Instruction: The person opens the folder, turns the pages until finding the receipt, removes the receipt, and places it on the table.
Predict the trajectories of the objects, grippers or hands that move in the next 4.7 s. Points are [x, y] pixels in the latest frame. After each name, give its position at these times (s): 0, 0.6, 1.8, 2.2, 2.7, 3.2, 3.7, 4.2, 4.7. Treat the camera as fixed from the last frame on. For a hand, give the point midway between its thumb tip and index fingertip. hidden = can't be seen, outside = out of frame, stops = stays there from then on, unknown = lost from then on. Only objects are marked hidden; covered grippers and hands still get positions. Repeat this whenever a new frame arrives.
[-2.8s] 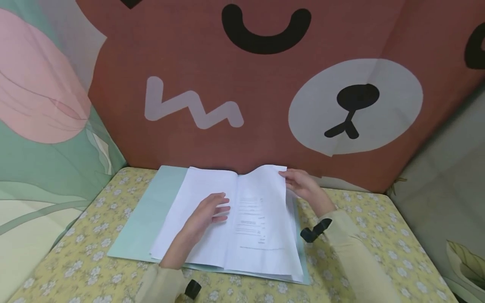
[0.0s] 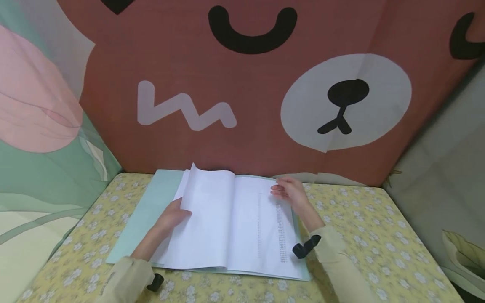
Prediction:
white page with short text lines: [200, 219] [199, 220] [205, 228] stops
left hand: [188, 205] [178, 207] [204, 211] [205, 210] [209, 214] [211, 217] [210, 216] [211, 217] [215, 210]
right hand: [278, 181] [286, 188] [282, 190] [281, 192] [284, 192] [283, 192] [281, 186] [287, 180] [284, 179]

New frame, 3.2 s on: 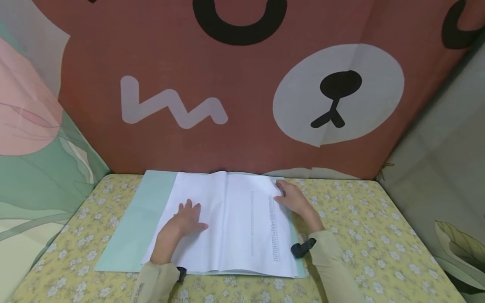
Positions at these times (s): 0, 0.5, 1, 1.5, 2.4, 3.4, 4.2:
white page with sideways text: [258, 223] [257, 222] [257, 220] [257, 220] [255, 218] [240, 219] [236, 218]
left hand: [204, 217] [203, 216] [204, 216] [208, 209] [221, 186] [230, 186] [220, 192]
right hand: [278, 188] [275, 183] [282, 177] [279, 175] [267, 178] [232, 173] [226, 166]

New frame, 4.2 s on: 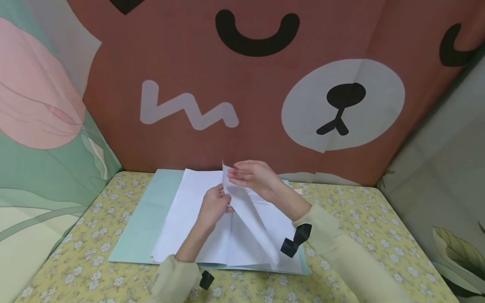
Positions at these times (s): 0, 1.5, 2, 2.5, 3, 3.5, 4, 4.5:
white page with sideways text: [247, 215] [206, 216] [207, 219] [210, 222] stops
left hand: [230, 192] [185, 201] [189, 210] [194, 213] [202, 210] stops
right hand: [237, 167] [281, 182] [285, 185] [283, 189] [282, 190] [281, 189] [278, 190] [286, 180]

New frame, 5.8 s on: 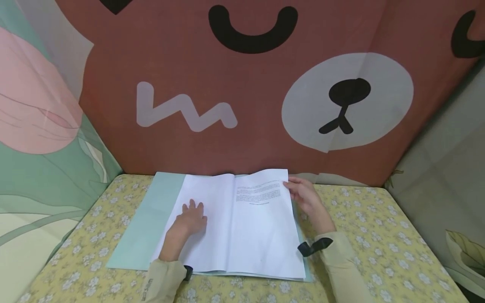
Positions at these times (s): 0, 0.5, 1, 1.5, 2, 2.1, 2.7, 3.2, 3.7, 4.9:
white page with a paragraph: [265, 223] [265, 223] [263, 222] [258, 221] [250, 218] [247, 218] [236, 219] [231, 221] [229, 221] [200, 221]
right hand: [285, 181] [284, 180] [278, 181] [270, 180] [256, 172] [252, 172] [238, 172] [235, 174] [232, 175] [277, 185]

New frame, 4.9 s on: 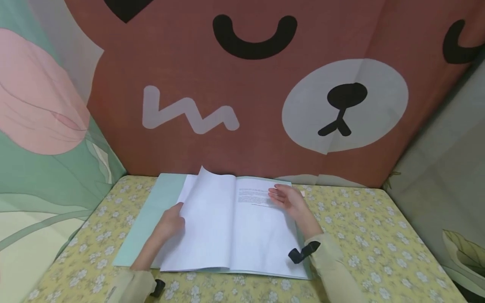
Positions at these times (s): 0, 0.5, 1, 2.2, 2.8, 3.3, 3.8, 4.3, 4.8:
left hand: [182, 211] [186, 213] [196, 213] [201, 213] stops
right hand: [278, 185] [287, 188] [288, 187] [289, 193] [287, 193] [286, 193] [286, 188] [294, 185] [287, 185]

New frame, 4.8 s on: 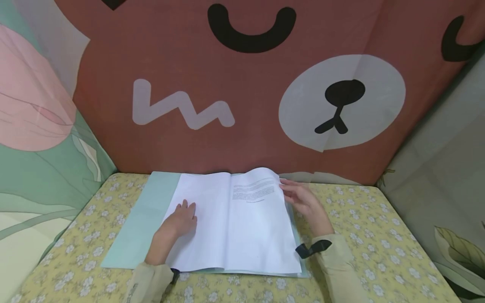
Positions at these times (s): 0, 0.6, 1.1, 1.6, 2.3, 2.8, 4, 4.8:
white page with a paragraph: [261, 221] [256, 220] [248, 217] [240, 216] [216, 216] [212, 219] [197, 219] [194, 222]
left hand: [196, 212] [202, 209] [207, 204] [207, 186] [194, 188] [206, 202] [178, 211] [190, 203]
right hand: [282, 183] [269, 183] [264, 174] [244, 168] [212, 173] [206, 175] [265, 176] [266, 192]

